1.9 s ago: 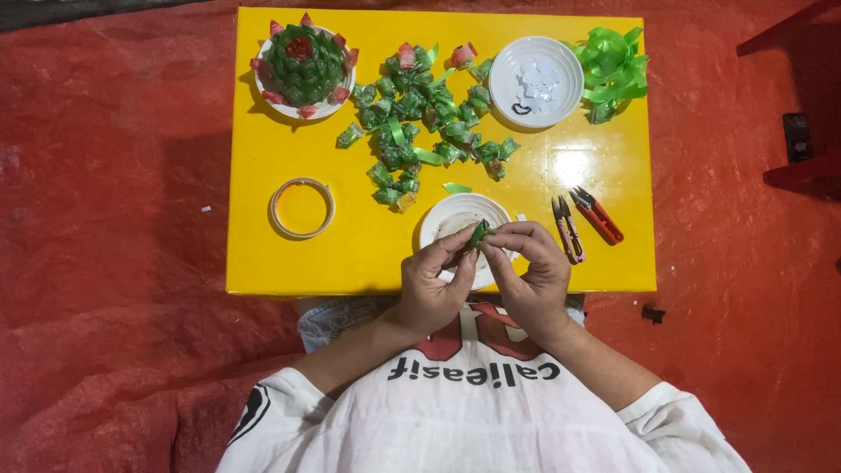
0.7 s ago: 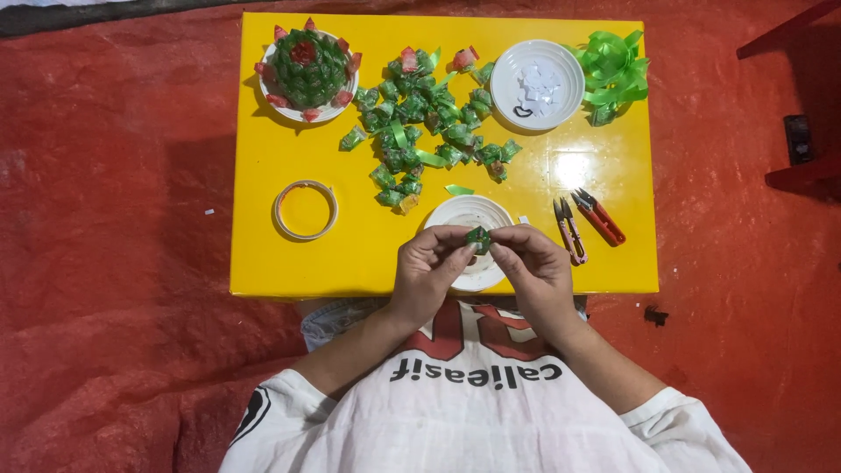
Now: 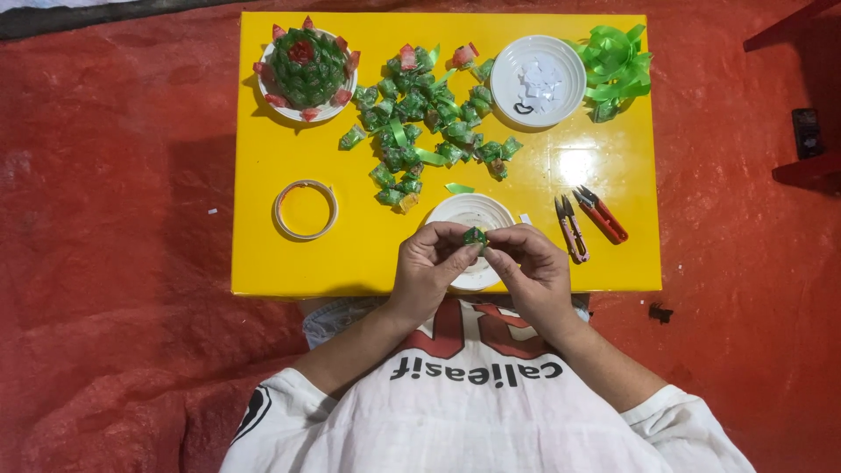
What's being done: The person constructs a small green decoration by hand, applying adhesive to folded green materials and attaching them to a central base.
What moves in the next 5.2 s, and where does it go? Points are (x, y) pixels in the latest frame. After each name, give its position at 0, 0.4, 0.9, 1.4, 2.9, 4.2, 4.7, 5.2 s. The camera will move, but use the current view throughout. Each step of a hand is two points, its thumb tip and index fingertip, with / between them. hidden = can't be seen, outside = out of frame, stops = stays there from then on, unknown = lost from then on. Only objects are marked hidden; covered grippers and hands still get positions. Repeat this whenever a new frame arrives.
folded green leaf piece: (474, 236) (470, 238) (482, 232) (479, 233) (482, 239) (477, 242) (468, 237) (474, 255)
left hand: (477, 249)/(473, 233) (474, 248)/(471, 237) (470, 247)/(475, 226) (468, 251)/(473, 229) (477, 260)/(481, 236) (465, 255)/(470, 228) (470, 250)/(471, 220) (483, 267)/(487, 242)
right hand: (490, 251)/(487, 232) (485, 253)/(482, 232) (499, 240)/(496, 226) (493, 249)/(487, 234) (500, 248)/(487, 237) (504, 249)/(491, 243) stops

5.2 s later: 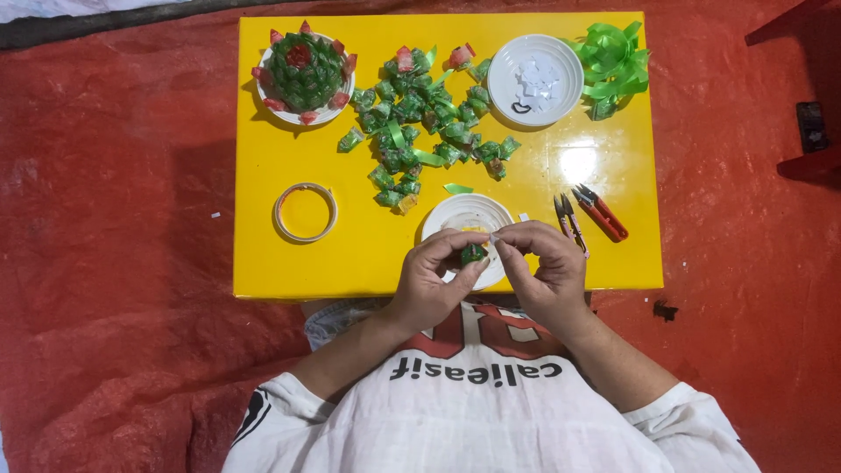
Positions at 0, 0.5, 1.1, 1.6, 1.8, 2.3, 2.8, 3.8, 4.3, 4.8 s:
folded green leaf piece: (473, 254) (476, 255) (476, 253) (471, 236) (472, 237) (475, 236) (476, 237) (471, 239) (470, 237) (476, 234)
left hand: (483, 265)/(487, 240) (483, 269)/(489, 236) (483, 269)/(491, 238) (471, 252)/(478, 212) (468, 256)/(471, 210) (468, 257)/(476, 213) (468, 258)/(478, 219) (470, 254)/(476, 220) stops
right hand: (507, 246)/(492, 238) (498, 245)/(493, 232) (502, 242)/(497, 236) (496, 246)/(487, 243) (493, 248)/(485, 244) (490, 245)/(483, 241) (491, 244)/(486, 240) (495, 247)/(487, 230) (493, 247)/(486, 229) (489, 243)/(488, 223)

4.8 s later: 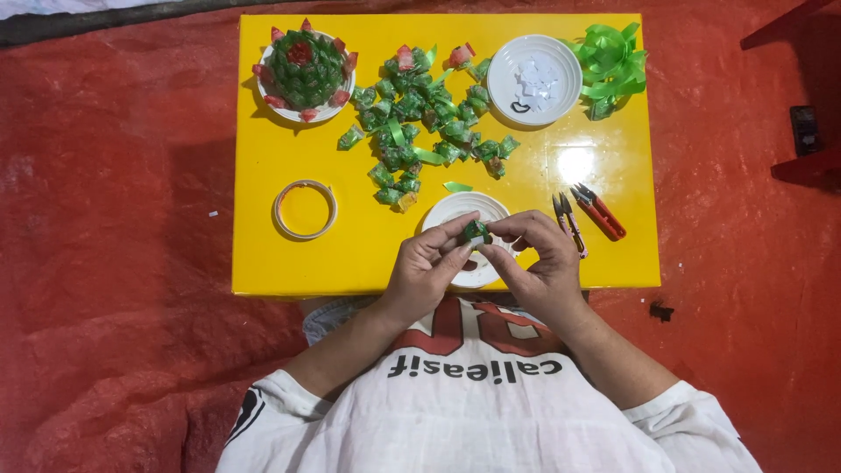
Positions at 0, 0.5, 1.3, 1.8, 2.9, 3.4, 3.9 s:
left hand: (467, 249)/(476, 216) (469, 262)/(484, 227) (475, 265)/(487, 228) (469, 254)/(475, 212) (479, 262)/(480, 230) stops

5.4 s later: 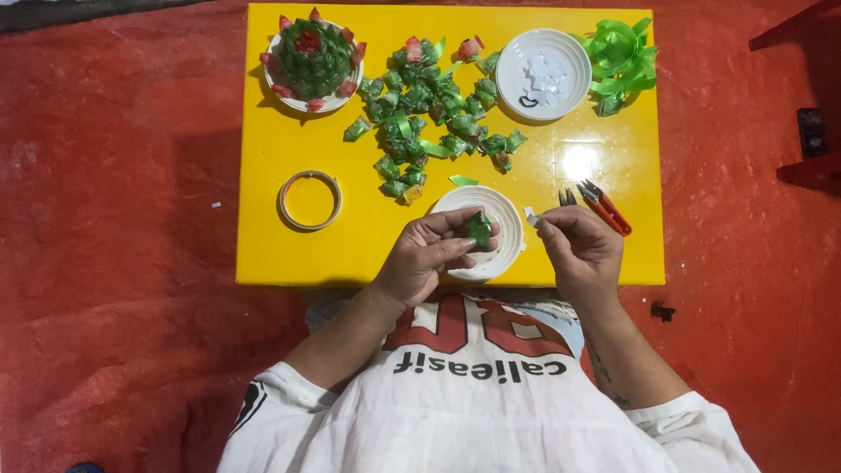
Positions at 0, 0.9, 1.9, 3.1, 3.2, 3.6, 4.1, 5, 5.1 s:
folded green leaf piece: (477, 229) (467, 221) hidden (321, 223) (318, 222) (383, 250) (426, 269) (435, 272) (438, 270)
roll of white tape: (310, 200) (310, 200) (313, 218) (335, 191) (341, 185) (414, 209) (465, 234) (468, 252) (468, 256)
red thread snips: (606, 209) (606, 209) (594, 219) (684, 230) (674, 232) (618, 239) (504, 254) (498, 271) (498, 271)
left hand: (468, 243)/(479, 211) (469, 230)/(472, 204) (381, 234)/(361, 220) (347, 216)/(342, 214) (347, 215)/(345, 213) (414, 241)/(409, 241) (458, 266)/(451, 267) (459, 261)/(466, 243) (461, 264)/(474, 249)
right hand: (542, 227)/(537, 218) (541, 227)/(531, 222) (595, 234)/(600, 211) (708, 207)/(698, 196) (702, 203)/(687, 193) (556, 233)/(555, 191) (495, 267)/(487, 229) (487, 279)/(478, 247) (484, 281)/(475, 249)

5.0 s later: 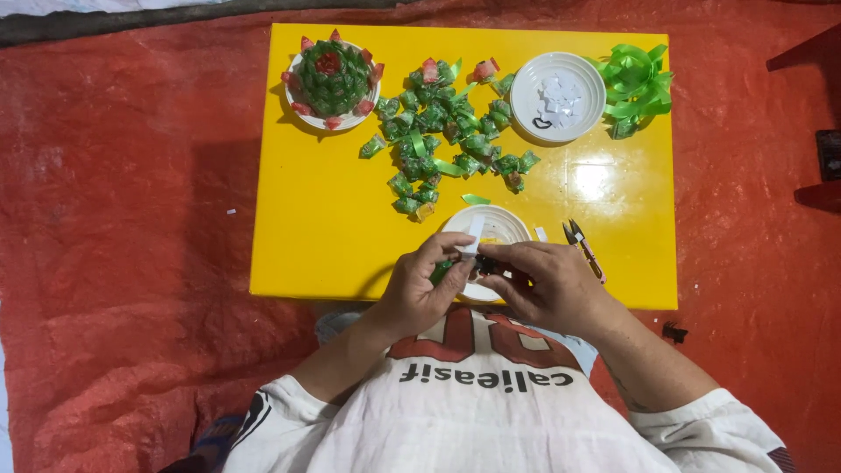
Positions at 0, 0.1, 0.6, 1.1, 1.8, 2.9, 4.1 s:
folded green leaf piece: (440, 272) (443, 271) (444, 273) hidden hidden (359, 230) (464, 269)
roll of white tape: (469, 246) (468, 250) (467, 262) (465, 258) (469, 262) (354, 214) (362, 213)
red thread snips: (499, 268) (500, 268) (505, 280) (505, 277) (506, 278) (592, 236) (598, 241)
left hand: (464, 262)/(472, 244) (466, 265)/(479, 251) (468, 269)/(475, 268) (473, 263)/(477, 267) (476, 265)/(479, 270) (383, 220)/(382, 217) (457, 278)/(484, 223)
right hand: (492, 281)/(484, 250) (489, 283)/(481, 251) (492, 298)/(484, 262) (495, 286)/(484, 259) (498, 283)/(485, 263) (583, 241)/(597, 220) (499, 248)/(497, 228)

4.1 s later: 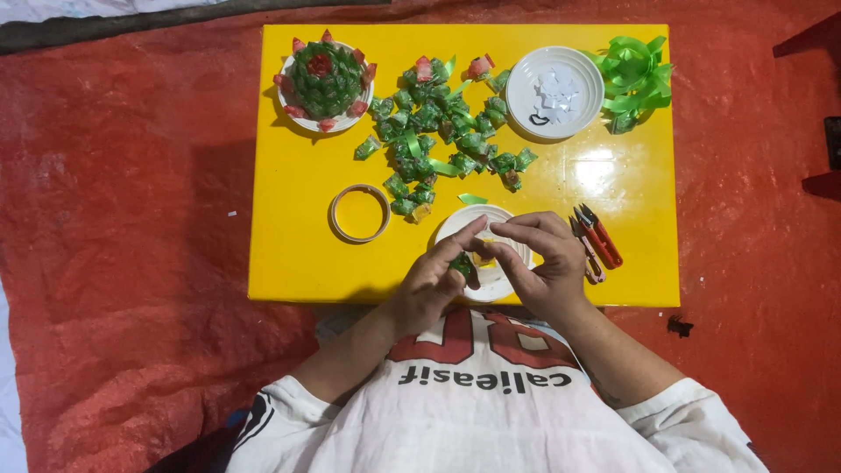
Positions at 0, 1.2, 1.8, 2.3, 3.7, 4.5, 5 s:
folded green leaf piece: (461, 265) (455, 246) (474, 237) (477, 241) (472, 242) (470, 246) (464, 250)
left hand: (453, 275)/(482, 218) (460, 259)/(463, 208) (465, 255)/(474, 223) (469, 262)/(477, 226) (463, 259)/(469, 235) (469, 258)/(470, 239) (471, 264)/(467, 252)
right hand: (496, 244)/(495, 223) (498, 253)/(491, 244) (491, 255)/(484, 250) (491, 254)/(486, 249) (498, 252)/(490, 230) (491, 255)/(483, 233) (492, 263)/(484, 240)

